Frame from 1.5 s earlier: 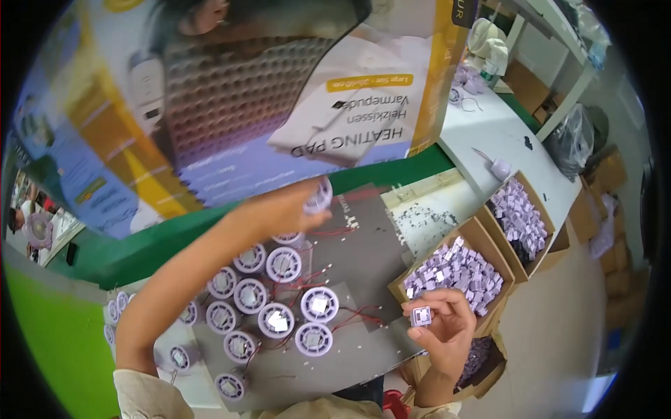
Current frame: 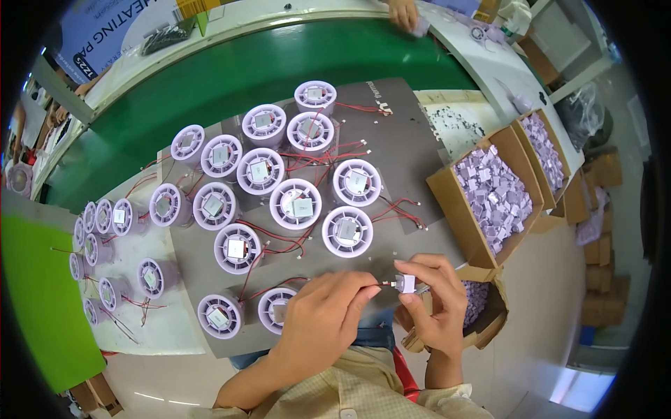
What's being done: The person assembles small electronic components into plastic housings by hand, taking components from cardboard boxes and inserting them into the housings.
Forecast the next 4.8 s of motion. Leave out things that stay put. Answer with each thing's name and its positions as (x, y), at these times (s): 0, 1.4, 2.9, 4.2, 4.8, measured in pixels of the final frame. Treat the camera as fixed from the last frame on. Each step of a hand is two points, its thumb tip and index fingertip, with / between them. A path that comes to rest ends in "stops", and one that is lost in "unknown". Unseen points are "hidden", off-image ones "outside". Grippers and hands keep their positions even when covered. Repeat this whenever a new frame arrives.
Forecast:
round purple housing with wires: (278, 310) (278, 310) (304, 343) (234, 353) (94, 138)
small square purple component: (406, 283) (388, 288) (352, 344) (286, 347) (101, 133)
left hand: (367, 289)/(370, 282) (366, 311)/(354, 287) (333, 366)/(307, 305) (299, 361)/(241, 279) (114, 135)/(97, 128)
right hand: (400, 296)/(403, 263) (386, 301)/(386, 272) (343, 351)/(344, 329) (431, 314)/(465, 286) (483, 196)/(487, 180)

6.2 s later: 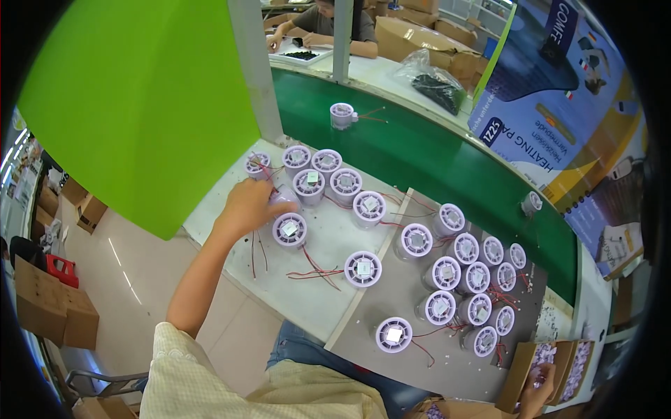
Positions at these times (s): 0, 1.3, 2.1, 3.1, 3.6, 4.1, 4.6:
round purple housing with wires: (281, 199) (474, 389) (447, 363) (445, 349) stops
small square purple component: hidden hidden (503, 397) (498, 375) (494, 383) (486, 383) (485, 377)
left hand: (292, 210)/(265, 198) (431, 403)/(477, 371) (425, 366)/(456, 348) (468, 377)/(472, 376) (474, 376)/(478, 374) (480, 379)/(472, 385) (474, 380)/(469, 384)
right hand: (535, 374)/(542, 364) (480, 393)/(442, 355) (503, 394)/(509, 382) (499, 383)/(501, 371) (498, 390)/(500, 377) (486, 389)/(496, 375) (483, 383)/(491, 372)

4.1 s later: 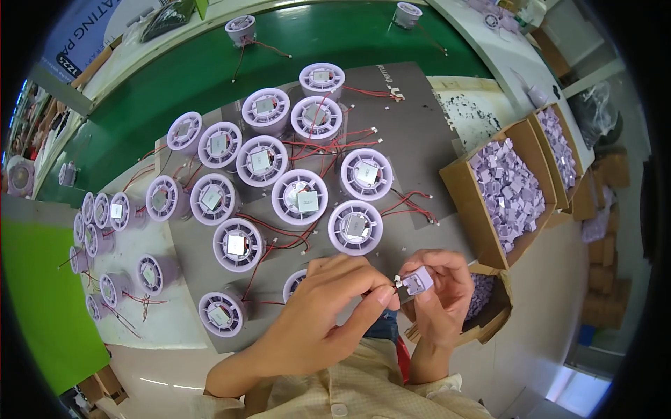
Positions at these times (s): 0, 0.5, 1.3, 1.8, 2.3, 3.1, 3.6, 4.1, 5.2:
round purple housing with wires: (297, 287) (297, 287) (297, 287) (297, 287) (297, 287) (322, 301) (332, 339) (338, 358) (336, 371)
small square purple component: (416, 282) (401, 280) (400, 291) (404, 298) (410, 298) (367, 299) (383, 320) (383, 347) (384, 361)
left hand: (388, 294)/(385, 305) (379, 301)/(380, 308) (383, 299)/(377, 300) (391, 302)/(382, 304) (378, 310)/(377, 285) (313, 313)/(328, 268) (312, 348)/(350, 310) (318, 367)/(352, 323) (331, 371)/(345, 329)
right hand: (420, 292)/(427, 258) (403, 291)/(406, 266) (391, 301)/(405, 282) (404, 302)/(404, 292) (406, 306)/(410, 284) (371, 310)/(368, 289) (381, 328)/(379, 309) (369, 366)/(378, 332) (368, 369)/(374, 351)

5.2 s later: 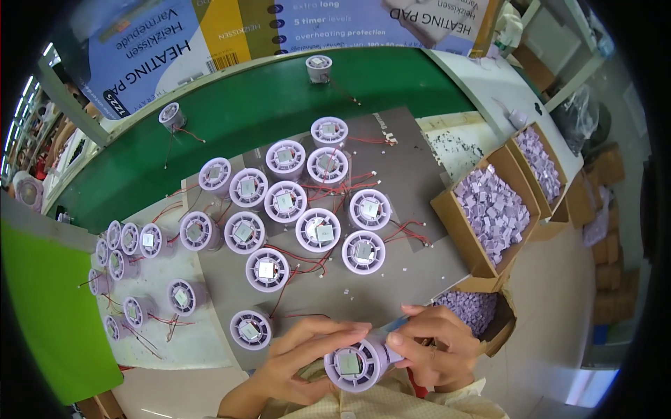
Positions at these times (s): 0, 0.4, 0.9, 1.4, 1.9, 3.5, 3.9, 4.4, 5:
round purple housing with wires: (355, 363) (352, 368) (340, 361) (356, 379) (304, 381) (183, 364) (193, 363) (199, 365) (216, 379)
small square purple component: (394, 354) (395, 357) (381, 348) (426, 340) (380, 338) (269, 348) (254, 349) (252, 351) (268, 366)
left hand: (349, 372)/(360, 328) (358, 384)/(352, 331) (348, 370)/(335, 311) (363, 383)/(364, 312) (331, 380)/(328, 312) (239, 395)/(193, 274) (243, 394)/(201, 277) (254, 386)/(196, 288) (254, 372)/(224, 339)
right hand: (381, 365)/(385, 342) (378, 361)/(381, 345) (373, 349)/(373, 328) (407, 363)/(420, 322) (375, 344)/(375, 311) (290, 360)/(271, 319) (278, 363)/(259, 328) (285, 349)/(250, 336) (295, 349)/(267, 359)

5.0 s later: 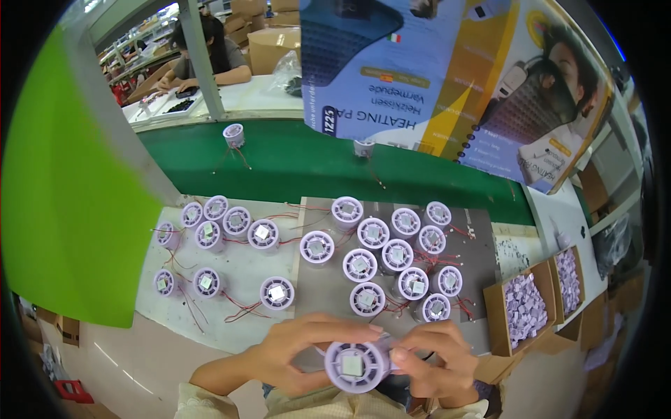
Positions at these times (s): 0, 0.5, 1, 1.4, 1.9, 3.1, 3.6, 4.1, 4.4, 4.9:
round purple housing with wires: (358, 362) (304, 292) (253, 152) (247, 165) stops
round purple housing with wires: (234, 135) (234, 135) (234, 135) (234, 135) (218, 112) (370, 333) hidden hidden hidden hidden
small square purple component: (396, 359) (343, 277) (266, 144) (258, 156) stops
small square purple component: hidden hidden hidden hidden hidden (483, 328) (479, 341) (469, 337) (460, 343) (458, 343)
left hand: (345, 371)/(369, 335) (321, 317)/(335, 255) (267, 168)/(260, 140) (213, 141)/(230, 120) (218, 129)/(213, 111) (381, 350)/(392, 337) (388, 348)/(400, 341) (445, 347)/(446, 347) (448, 344)/(445, 343) (449, 348)/(443, 350)
right hand: (394, 358)/(387, 357) (430, 343)/(473, 286) (494, 310)/(500, 287) (529, 305)/(535, 286) (526, 315)/(532, 303) (487, 337)/(489, 317) (474, 355)/(484, 327) (464, 347)/(473, 328) (454, 350)/(462, 333) (456, 349)/(461, 332)

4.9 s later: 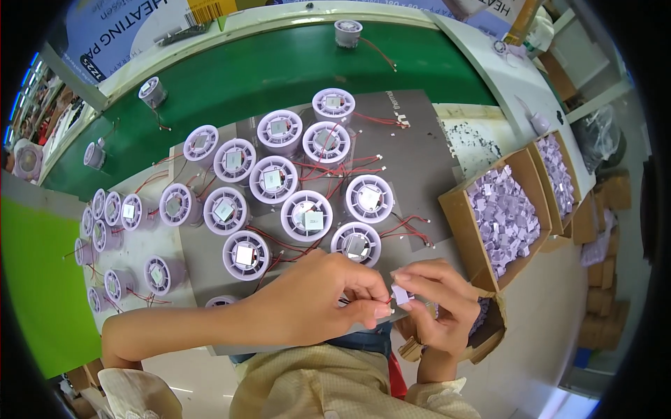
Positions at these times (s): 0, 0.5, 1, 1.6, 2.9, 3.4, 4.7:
round purple housing with wires: hidden hidden hidden hidden (303, 280) (303, 280) (330, 324)
small square purple component: (402, 293) (401, 303) (398, 299) (398, 296) (386, 303) (388, 308) (356, 316)
left hand: (382, 309)/(377, 308) (376, 312)/(373, 310) (372, 308)/(368, 293) (370, 297)/(367, 288) (363, 308)/(367, 302) (371, 321)/(375, 292) (313, 338)/(334, 292)
right hand: (401, 300)/(399, 278) (396, 315)/(399, 290) (392, 307)/(395, 280) (391, 304)/(398, 292) (385, 311)/(389, 284) (384, 315)/(392, 296) (357, 324)/(359, 306)

